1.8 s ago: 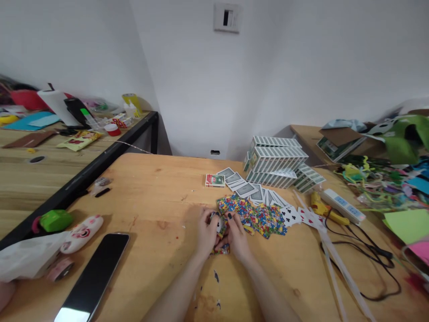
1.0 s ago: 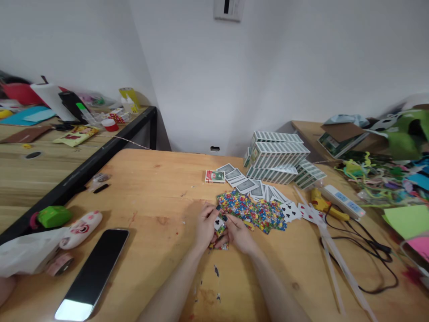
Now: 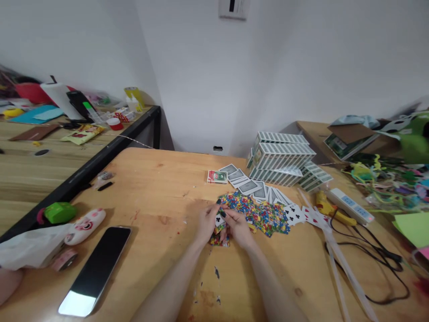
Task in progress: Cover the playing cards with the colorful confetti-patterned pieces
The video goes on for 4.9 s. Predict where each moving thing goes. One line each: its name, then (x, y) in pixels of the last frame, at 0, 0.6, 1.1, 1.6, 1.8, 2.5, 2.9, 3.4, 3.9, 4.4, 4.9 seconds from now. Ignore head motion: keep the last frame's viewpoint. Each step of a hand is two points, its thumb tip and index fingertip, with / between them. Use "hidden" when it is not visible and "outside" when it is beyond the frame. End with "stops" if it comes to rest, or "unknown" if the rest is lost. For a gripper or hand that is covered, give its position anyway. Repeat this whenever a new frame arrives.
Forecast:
folded confetti-patterned playing card: (220, 220) (219, 219) (224, 210) (226, 210) (227, 213) (226, 212) (228, 213) (225, 216) (224, 215) (228, 212) (226, 217)
right hand: (222, 215)/(217, 213) (220, 220)/(214, 213) (233, 210)/(231, 209) (232, 210)/(230, 209) (232, 213)/(230, 211) (231, 215)/(233, 212) (234, 211)/(233, 215) (232, 213)/(232, 221) (228, 213)/(229, 222) (232, 212)/(231, 215) (231, 216)/(230, 215)

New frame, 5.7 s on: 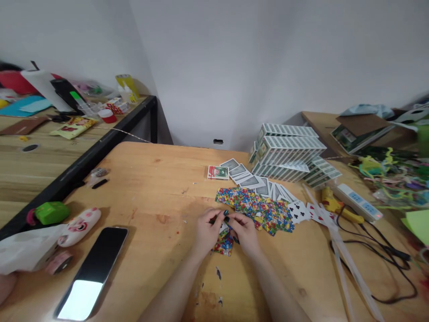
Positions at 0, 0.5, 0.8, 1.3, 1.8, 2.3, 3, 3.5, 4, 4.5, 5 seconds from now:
folded confetti-patterned playing card: (225, 224) (223, 224) (222, 224) (221, 220) (231, 218) (231, 218) (229, 218) (226, 218) (228, 218) (225, 210) (227, 212)
left hand: (225, 214)/(227, 217) (224, 212)/(225, 219) (223, 211)/(224, 217) (217, 209)/(220, 208) (227, 221)/(231, 216) (223, 225)/(232, 216) (222, 225)/(230, 217) (219, 227)/(229, 217) (220, 220)/(225, 217) (222, 214)/(215, 202) (221, 217)/(221, 207)
right hand: (227, 218)/(226, 223) (230, 221)/(227, 219) (230, 223)/(225, 219) (230, 221)/(224, 217) (239, 218)/(233, 215) (239, 217)/(233, 214) (237, 217)/(232, 214) (236, 217)/(229, 215) (237, 213)/(232, 211) (232, 214)/(232, 207) (233, 214)/(230, 207)

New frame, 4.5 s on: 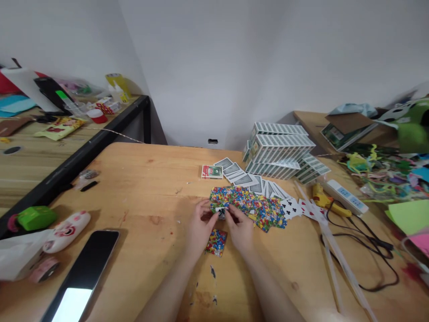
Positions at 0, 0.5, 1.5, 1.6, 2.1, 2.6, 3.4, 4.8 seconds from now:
folded confetti-patterned playing card: (219, 209) (221, 211) (219, 218) (219, 220) (222, 221) (225, 212) (231, 208) (223, 214)
left hand: (216, 213)/(209, 202) (215, 216)/(215, 207) (213, 216)/(214, 201) (214, 218)/(221, 207) (214, 218)/(219, 209) (201, 212)/(201, 204) (225, 225)/(227, 221) (219, 222)/(222, 202)
right hand: (226, 213)/(226, 206) (227, 213)/(224, 206) (221, 223)/(218, 211) (220, 224)/(215, 211) (221, 221)/(216, 217) (235, 210)/(224, 210) (238, 211)/(237, 202) (225, 215)/(226, 203)

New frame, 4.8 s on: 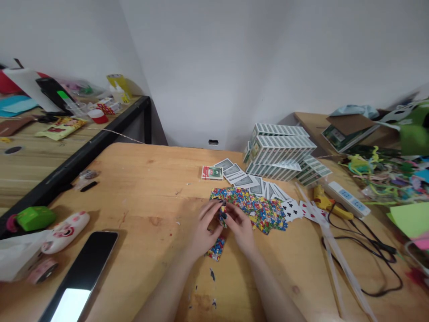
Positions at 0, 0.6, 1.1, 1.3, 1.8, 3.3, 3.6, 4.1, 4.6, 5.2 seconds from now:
left hand: (219, 223)/(222, 203) (219, 223)/(223, 203) (221, 227)/(221, 205) (221, 227)/(221, 205) (220, 230)/(223, 209) (228, 235)/(219, 209) (211, 213)/(213, 201) (220, 227)/(224, 215) (225, 237)/(224, 210) (224, 239)/(225, 215)
right hand: (225, 216)/(226, 205) (224, 217)/(225, 204) (226, 218)/(222, 208) (225, 219)/(223, 209) (226, 221)/(224, 210) (222, 226)/(220, 217) (220, 226)/(223, 211) (221, 229)/(228, 203) (230, 224)/(230, 204) (232, 226)/(227, 206)

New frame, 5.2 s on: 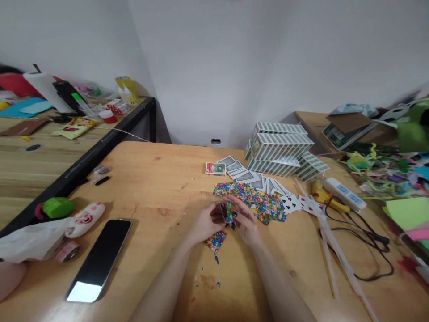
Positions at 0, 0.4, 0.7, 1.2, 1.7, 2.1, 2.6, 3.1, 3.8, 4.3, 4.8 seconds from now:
left hand: (226, 227)/(227, 207) (220, 221)/(224, 201) (220, 219)/(223, 199) (221, 216)/(220, 196) (221, 216)/(220, 196) (222, 217)/(222, 198) (219, 214)/(216, 194) (221, 215)/(219, 195) (223, 218)/(228, 199) (219, 207)/(220, 209) (219, 208)/(216, 223)
right hand: (234, 214)/(230, 197) (228, 211)/(228, 203) (228, 213)/(226, 206) (229, 210)/(226, 206) (232, 209)/(230, 210) (233, 207)/(232, 215) (226, 213)/(225, 203) (229, 215)/(226, 206) (230, 210)/(227, 208) (228, 211)/(224, 216) (232, 210)/(230, 226)

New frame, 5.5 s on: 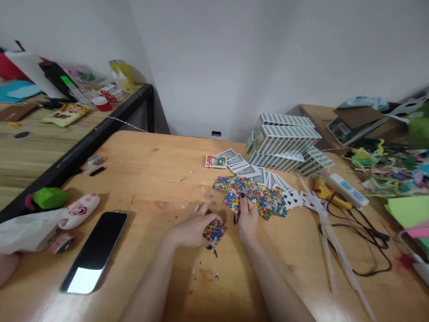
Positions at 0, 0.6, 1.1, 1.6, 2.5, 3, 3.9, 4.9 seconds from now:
folded confetti-patterned playing card: (237, 207) (227, 203) (220, 204) (212, 202) stops
folded confetti-patterned card square: (214, 232) (203, 201) (205, 199) (194, 196) (188, 192) stops
left hand: (211, 243)/(223, 224) (209, 199)/(207, 201) (202, 194)/(205, 198) (194, 197)/(187, 189) (214, 208)/(215, 193) (208, 200)/(211, 185) (200, 195)/(203, 192) (201, 195)/(204, 192)
right hand: (243, 198)/(239, 207) (235, 200)/(237, 205) (229, 202)/(233, 213) (225, 204)/(227, 195) (229, 195)/(227, 185) (232, 201)/(224, 195) (245, 198)/(243, 190) (244, 193)/(239, 189)

